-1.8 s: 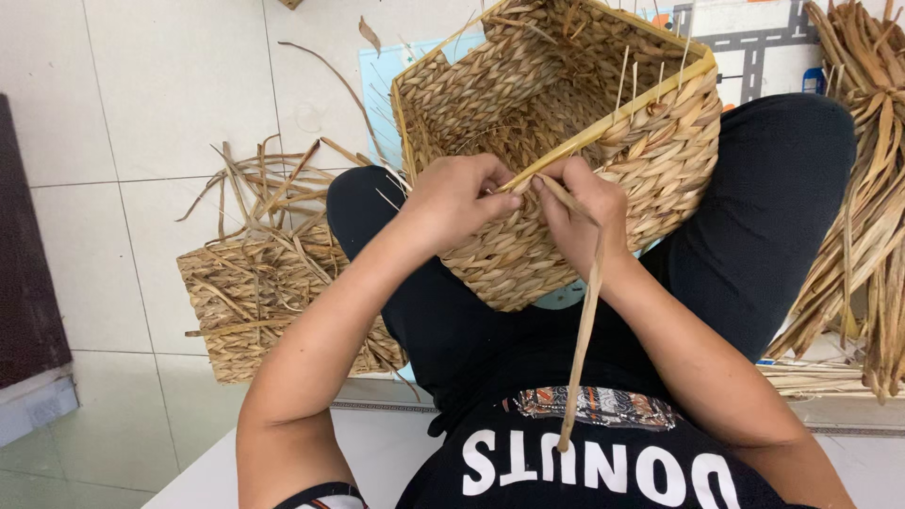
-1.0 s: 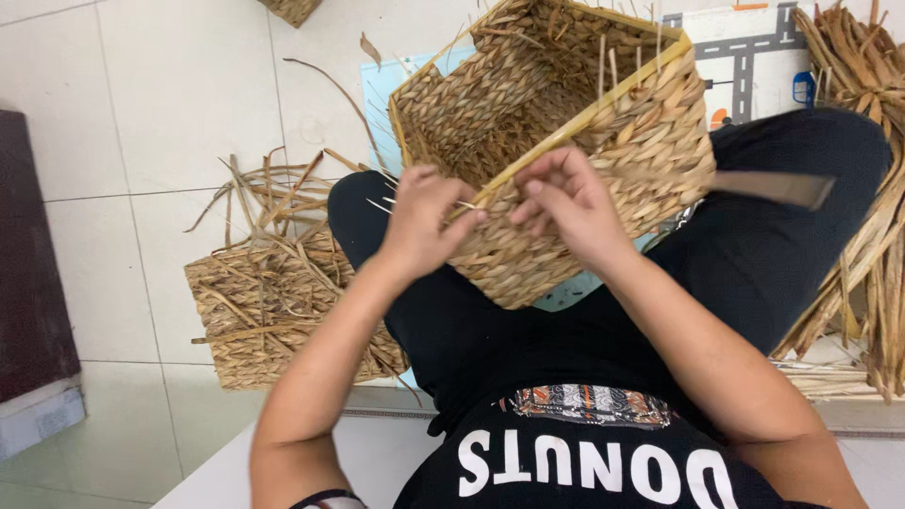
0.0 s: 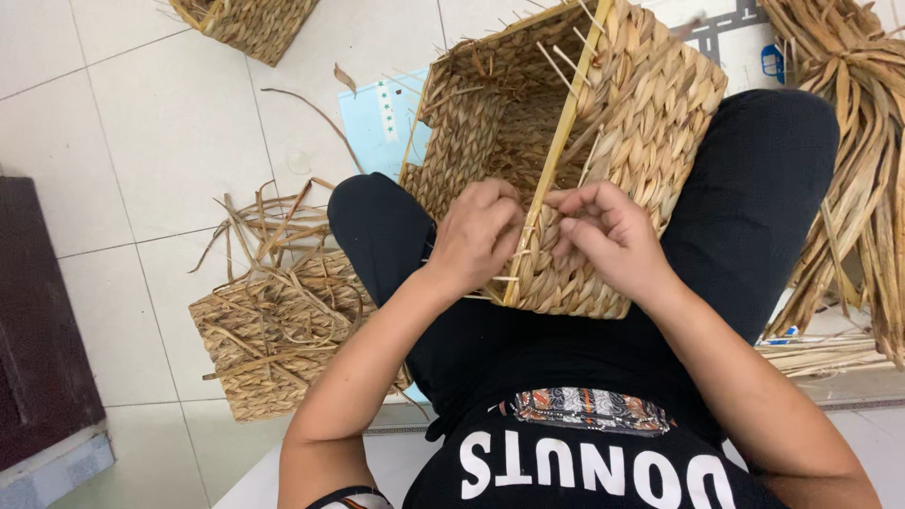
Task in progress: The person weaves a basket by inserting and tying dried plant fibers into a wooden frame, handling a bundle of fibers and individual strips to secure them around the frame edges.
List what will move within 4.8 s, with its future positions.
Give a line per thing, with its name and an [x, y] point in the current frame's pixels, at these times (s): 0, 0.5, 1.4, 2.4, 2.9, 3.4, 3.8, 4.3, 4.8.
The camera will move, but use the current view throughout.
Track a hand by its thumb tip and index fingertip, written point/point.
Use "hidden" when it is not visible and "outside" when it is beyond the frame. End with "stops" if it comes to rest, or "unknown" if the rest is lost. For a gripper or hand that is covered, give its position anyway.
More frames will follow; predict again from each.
single dried fiber strip: [622, 106] [508, 223] [406, 245] [415, 225] [467, 231] [529, 219] stops
left hand: [517, 228]/[512, 219] [490, 241]/[485, 240] [300, 284]/[302, 282] [319, 250]/[311, 251] [421, 244]/[428, 238] [522, 224]/[523, 215] [521, 224]/[524, 218] [530, 213]/[530, 212] [524, 213]/[522, 209]
right hand: [570, 226]/[569, 216] [565, 207]/[555, 193] [549, 221]/[540, 211] [551, 221]/[547, 213] [554, 223]/[550, 216] [536, 221]/[547, 213] [539, 222]/[544, 214] [545, 212]/[546, 204] [540, 224]/[537, 208]

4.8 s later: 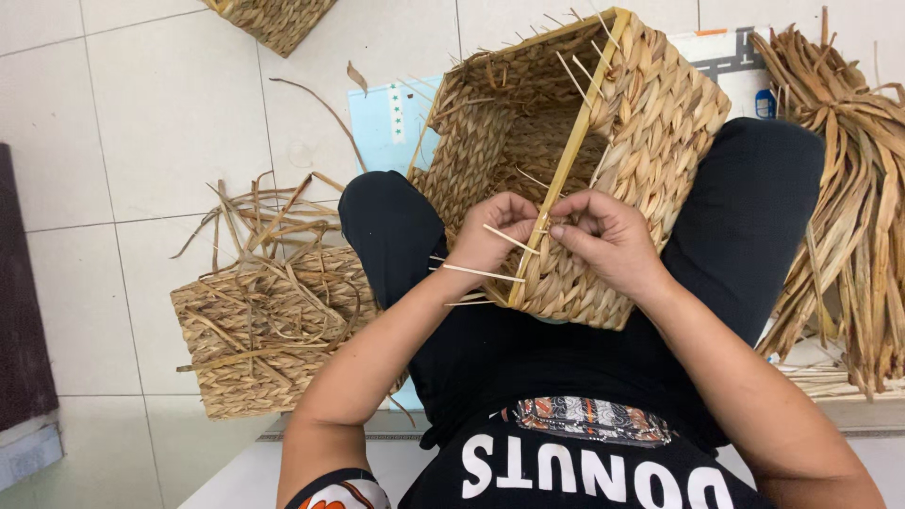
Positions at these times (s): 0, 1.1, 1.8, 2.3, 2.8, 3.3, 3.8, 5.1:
single dried fiber strip: [543, 226] [541, 228] [643, 177] [655, 105] [562, 219] [552, 217] [544, 213] [507, 199]
left hand: [537, 221]/[535, 216] [535, 222]/[535, 217] [549, 206]/[537, 202] [528, 202]/[526, 216] [525, 240]/[533, 237] [517, 240]/[532, 239] [524, 240]/[531, 234] [494, 237]/[498, 231]
right hand: [556, 232]/[553, 217] [551, 235]/[551, 219] [765, 107]/[750, 129] [817, 3]/[803, 21] [563, 252]/[566, 244] [554, 242]/[566, 243] [551, 246]/[555, 237] [518, 227]/[527, 227]

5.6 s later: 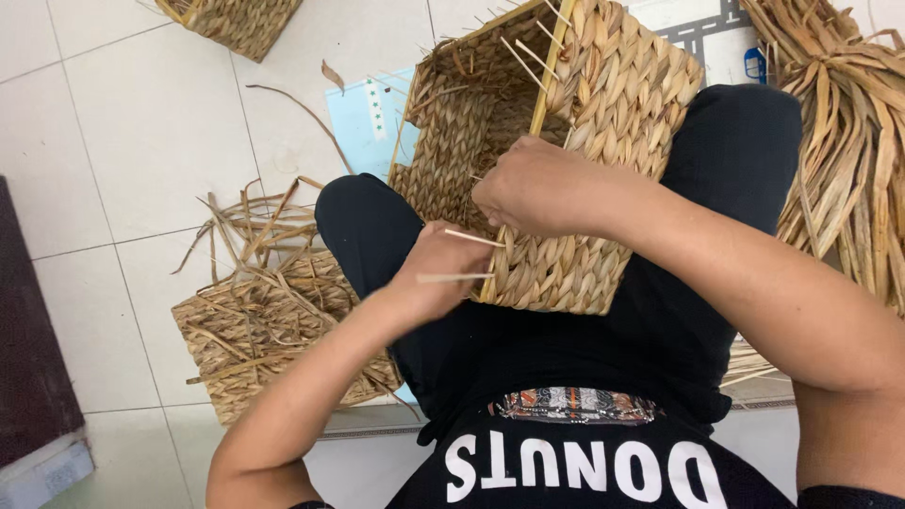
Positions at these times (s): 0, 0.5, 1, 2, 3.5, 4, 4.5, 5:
woven rectangular basket: [546, 156] [540, 158] [513, 168] [474, 142] outside outside stops
large tied bundle of dried fibers: [840, 148] [840, 148] [840, 148] [840, 148] [840, 148] [840, 148] [840, 148] outside
left hand: [478, 264]/[477, 263] [434, 295]/[445, 276] [505, 340]/[469, 294] [383, 246]/[323, 216] outside [657, 121]/[661, 97] [751, 190]/[752, 179] [732, 213]/[728, 207]
right hand: [497, 221]/[507, 219] [522, 144]/[523, 140] [578, 46]/[597, 5] [473, 221]/[451, 177] [538, 247]/[534, 232] [625, 189]/[628, 178] [758, 180]/[757, 175] [796, 177]/outside

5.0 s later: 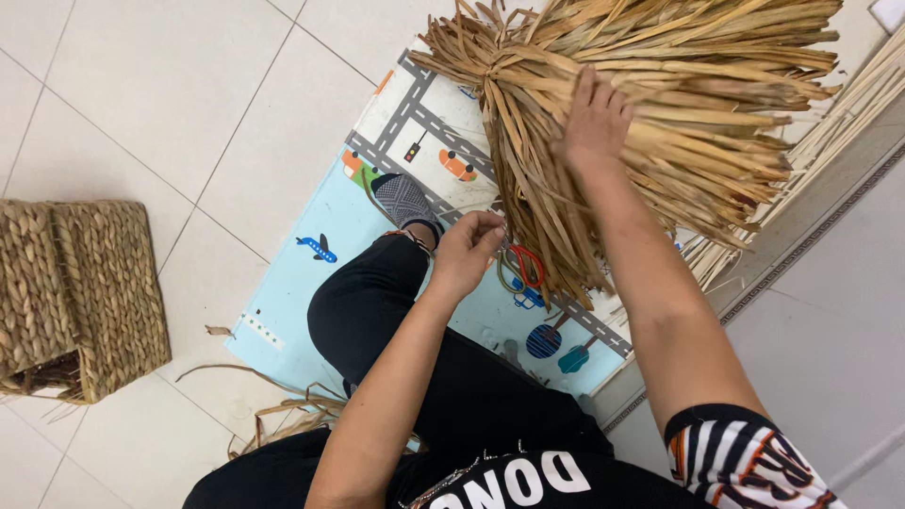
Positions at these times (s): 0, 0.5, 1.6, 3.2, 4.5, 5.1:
large tied bundle of dried fibers: [622, 120] [602, 166] [404, 128] [443, 83] stops
yellow basket frame with woven base: hidden hidden [582, 137] hidden [375, 280] [347, 288]
left hand: [501, 230]/[501, 223] [448, 191]/[429, 202] [348, 216]/[336, 198] [78, 454]/[45, 455] outside [230, 499]/[238, 480]
right hand: [545, 150]/[591, 68] [558, 304]/[570, 289] [591, 238]/[596, 226] unknown

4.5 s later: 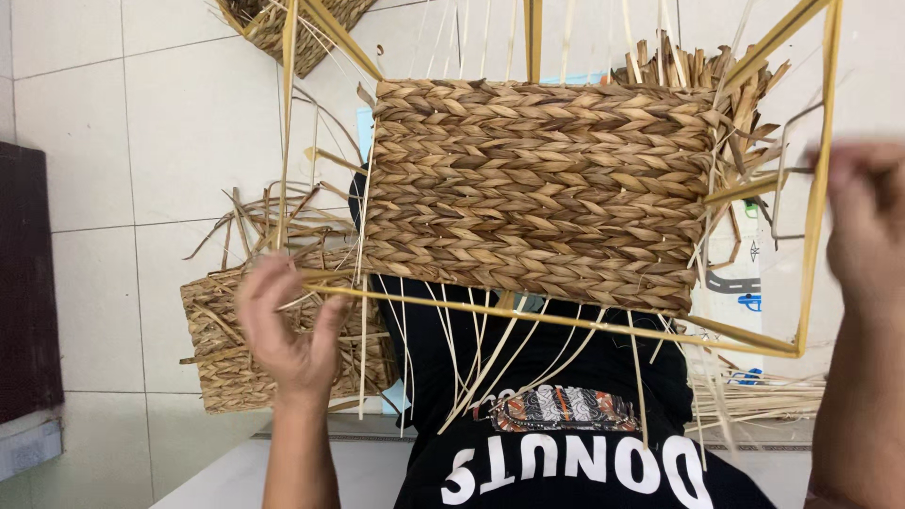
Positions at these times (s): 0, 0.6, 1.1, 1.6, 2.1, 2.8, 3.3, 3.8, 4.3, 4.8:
yellow basket frame with woven base: [544, 191] [538, 178] [528, 174] [549, 171] [523, 168] [540, 162] [548, 165] [527, 164] stops
few long dried fiber strips: hidden hidden hidden hidden hidden hidden hidden hidden [245, 343] [227, 347]
left hand: [341, 293]/[298, 272] [310, 245]/[322, 235] [335, 208]/[306, 176] [387, 190]/[351, 155] [373, 191]/[346, 154] [511, 309]/[529, 291] [546, 235]/[568, 186] [329, 294]/[329, 285] [303, 333]/[302, 341] [228, 343]/[226, 344]
right hand: [833, 175]/[825, 171] [728, 228]/[720, 223] [728, 183]/[719, 178] [711, 171]/[701, 173] [700, 174]/[688, 169] [707, 170]/[698, 162] [729, 182]/[727, 172] [644, 254]/[647, 262] [577, 274]/[579, 277] [545, 272]/[545, 272]

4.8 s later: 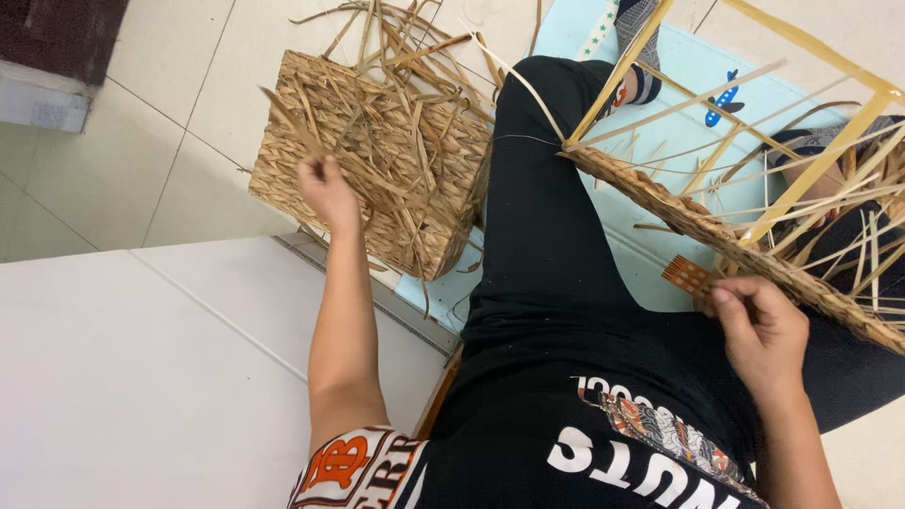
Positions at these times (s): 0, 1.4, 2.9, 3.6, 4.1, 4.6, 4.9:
yellow basket frame with woven base: [756, 170] [756, 170] [756, 170] [743, 155] [740, 153] [746, 165] [757, 156]
few long dried fiber strips: [328, 158] [668, 324] [831, 377] outside [812, 390] [799, 390] outside
left hand: [331, 154]/[328, 155] [585, 308]/[606, 269] [775, 287]/[764, 278] [789, 262]/[820, 255] [792, 273]/[815, 264] [792, 284]/[814, 283] [802, 297]/[854, 277]
right hand: [720, 293]/[718, 293] [842, 292]/[779, 254] outside outside/[902, 360] [725, 289]/[725, 275] [745, 366]/[737, 360] outside

